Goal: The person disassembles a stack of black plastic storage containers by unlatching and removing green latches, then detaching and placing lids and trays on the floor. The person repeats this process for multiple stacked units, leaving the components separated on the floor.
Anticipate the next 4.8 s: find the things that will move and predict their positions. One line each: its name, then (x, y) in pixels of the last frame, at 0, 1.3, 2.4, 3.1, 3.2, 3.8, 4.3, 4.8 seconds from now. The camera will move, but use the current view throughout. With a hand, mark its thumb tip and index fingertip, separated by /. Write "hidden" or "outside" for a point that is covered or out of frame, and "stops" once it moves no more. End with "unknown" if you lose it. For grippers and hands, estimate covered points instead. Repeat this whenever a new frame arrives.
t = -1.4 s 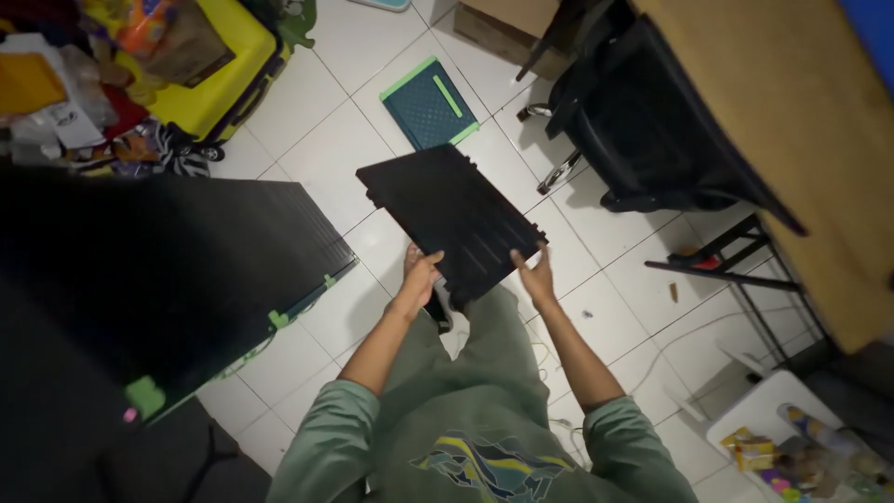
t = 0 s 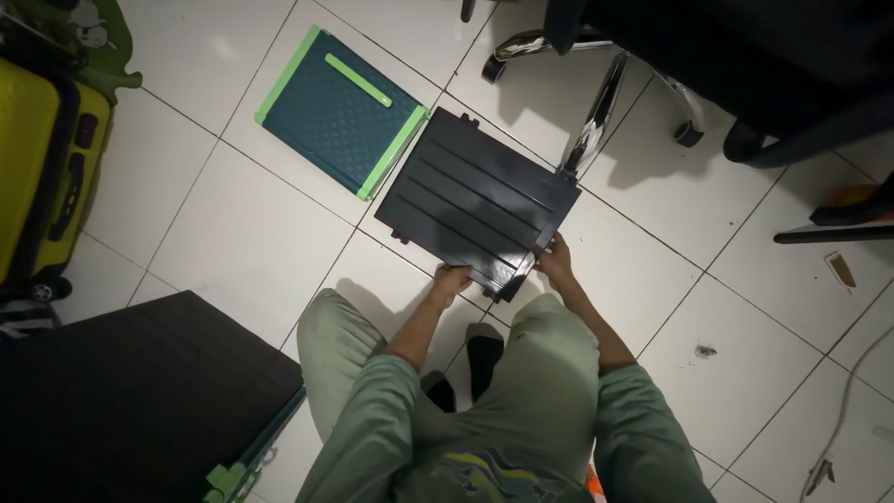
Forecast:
black ribbed side panel: (478, 204) (420, 145) (436, 126) stops
left hand: (473, 264)/(473, 260) (425, 211)/(421, 206) (423, 226)/(421, 214) (502, 358)/(499, 327) (514, 372)/(508, 338) (484, 482)/(462, 442) outside outside
right hand: (532, 244)/(543, 228) (468, 185)/(476, 166) (453, 197)/(446, 181) (528, 338)/(502, 318) (538, 354)/(512, 335) (481, 462)/(454, 445) outside outside

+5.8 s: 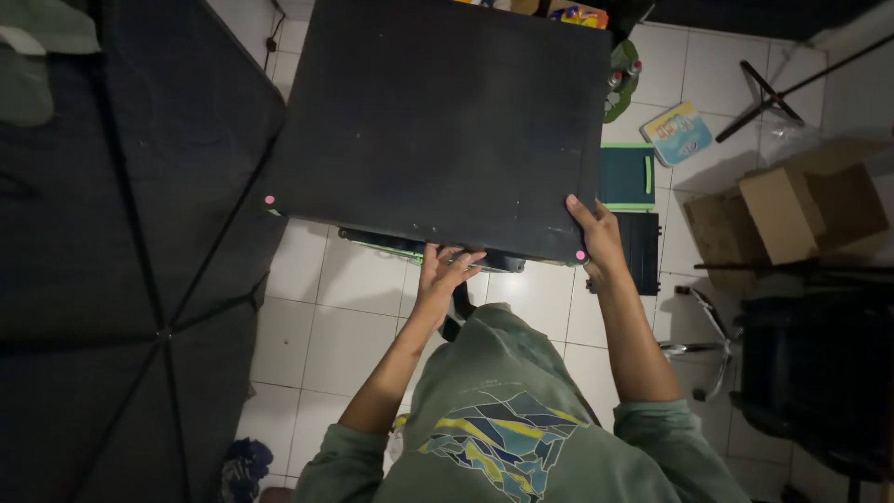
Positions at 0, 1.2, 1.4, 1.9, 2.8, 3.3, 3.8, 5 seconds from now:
black grid-patterned lid: (447, 119) (463, 132) (463, 132) (463, 132) (486, 114) (489, 112) (486, 106) (512, 79)
left hand: (465, 261)/(454, 236) (639, 168)/(635, 158) (634, 125)/(615, 117) (602, 64)/(588, 61) (584, 61)/(566, 73) (584, 57)/(568, 72) (579, 50)/(563, 63) (628, 59)/(604, 65)
right hand: (569, 200)/(568, 199) (612, 179)/(599, 189) (653, 97)/(640, 101) (603, 48)/(578, 20) (586, 58)/(548, 13) (577, 55)/(547, 18) (577, 58)/(549, 19) (577, 14)/(554, 33)

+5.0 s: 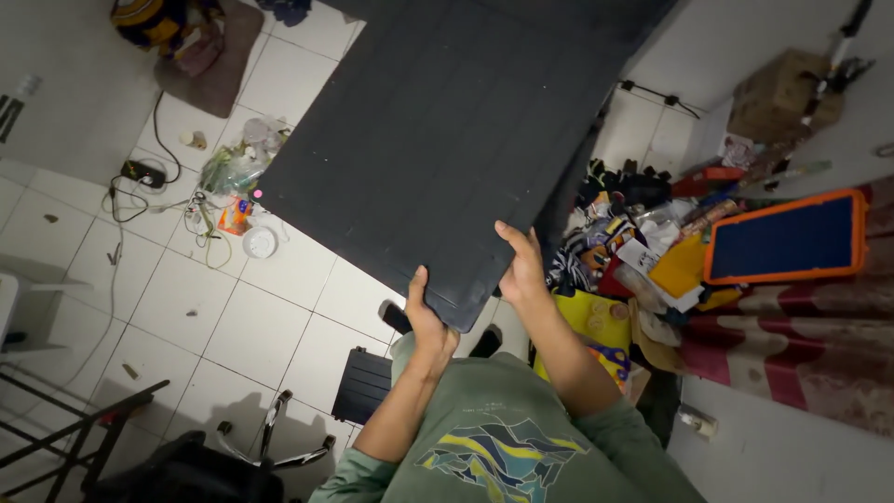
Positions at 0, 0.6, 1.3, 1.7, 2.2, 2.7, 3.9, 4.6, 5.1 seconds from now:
black grid-patterned lid: (454, 133) (438, 95) (493, 64) (525, 155) (486, 383) (391, 477) (315, 447) (340, 423) (364, 392)
left hand: (421, 267)/(439, 253) (230, 190)/(271, 175) (329, 42)/(345, 15) (395, 75)/(423, 50) (437, 229)/(477, 221) (401, 349)/(439, 353) (370, 445)/(383, 446) (383, 428)/(398, 428) (406, 395)/(416, 399)
right hand: (499, 225)/(496, 203) (515, 189)/(510, 178) (535, 228)/(529, 211) (505, 310)/(524, 293) (389, 469)/(409, 473) (295, 499)/outside (260, 423)/(256, 412) (301, 402)/(296, 395) (331, 368)/(324, 362)

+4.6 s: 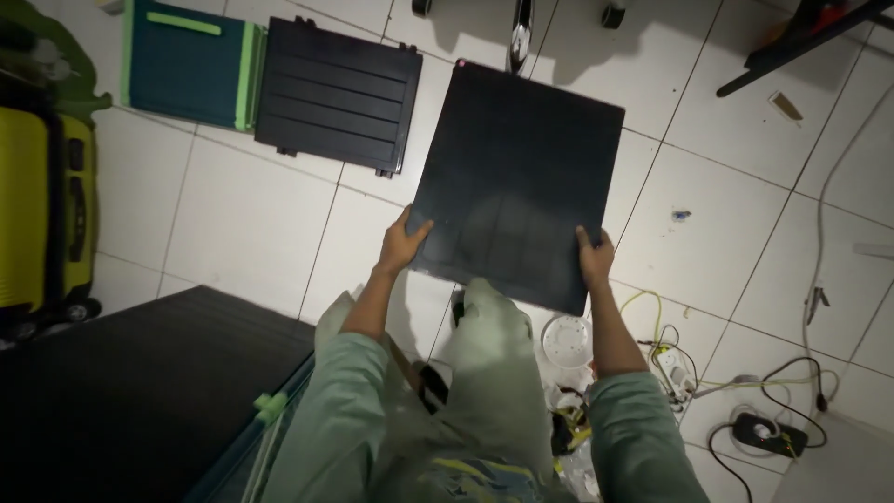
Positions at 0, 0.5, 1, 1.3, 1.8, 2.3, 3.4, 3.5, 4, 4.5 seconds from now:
black grid-patterned lid: (514, 186) (485, 204) (473, 210) (471, 204) (472, 201) (476, 201) (466, 194) stops
left hand: (432, 224)/(412, 205) (411, 237)/(398, 220) (400, 246)/(384, 233) (397, 245)/(379, 232) (402, 248)/(386, 235) (403, 253)/(385, 236) (414, 463)/(401, 428) (400, 502)/(387, 467) outside outside
right hand: (580, 228)/(589, 227) (537, 242)/(549, 239) (514, 248)/(530, 245) (511, 243)/(526, 239) (511, 242)/(533, 234) (508, 243)/(533, 226) (446, 453)/(432, 418) (433, 486)/(413, 452) outside outside

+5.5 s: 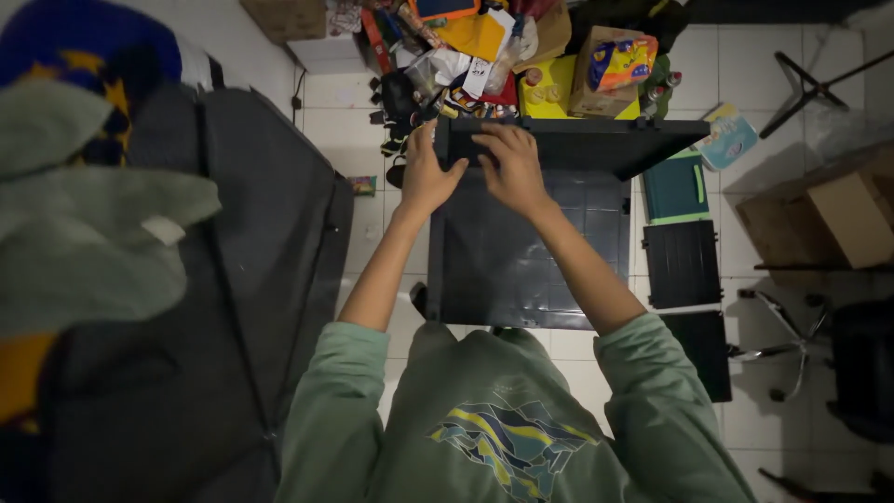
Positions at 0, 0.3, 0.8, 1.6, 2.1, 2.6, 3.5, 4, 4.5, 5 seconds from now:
black ribbed side panel: (437, 231) (441, 225) (431, 231) (445, 242) (448, 260) (444, 254) (445, 258) (439, 255) (443, 249) (451, 253)
left hand: (464, 161)/(433, 119) (461, 147)/(442, 109) (434, 146)/(426, 113) (415, 188)/(426, 182) (457, 350)/(452, 305) (454, 341)/(452, 318) (445, 324)/(449, 331) (454, 335)/(455, 337) (455, 343)/(453, 330) (455, 332)/(456, 312)
right hand: (483, 162)/(476, 138) (471, 146)/(464, 113) (484, 128)/(472, 115) (420, 299)/(456, 267) (424, 382)/(463, 339) (432, 376)/(452, 350) (442, 358)/(450, 354) (441, 357)/(450, 351) (445, 356)/(452, 354) (458, 335)/(435, 347)

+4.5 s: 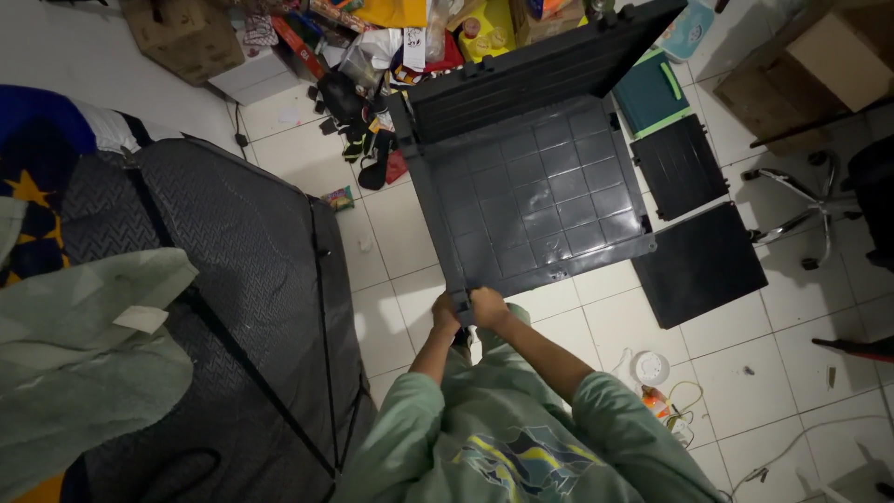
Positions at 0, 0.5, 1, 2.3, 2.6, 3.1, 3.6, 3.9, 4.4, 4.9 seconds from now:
black ribbed side panel: (432, 212) (440, 212) (438, 215) (475, 267) (515, 230) (576, 260) (688, 296) (715, 270) (833, 237) outside
left hand: (469, 291)/(464, 280) (465, 279)/(461, 262) (451, 269)/(461, 266) (429, 257)/(453, 264) (440, 249)/(455, 263) (489, 246)/(486, 252) (592, 268)/(587, 273) (631, 260)/(629, 263) (723, 249)/(718, 250) (761, 194)/(736, 183)
right hand: (466, 308)/(472, 304) (471, 283)/(453, 303) (459, 283)/(448, 294) (482, 305)/(459, 311) (604, 300)/(573, 290) (635, 315)/(644, 294) (748, 359)/(751, 337) (868, 414)/(823, 360) (820, 351)/(818, 333) outside

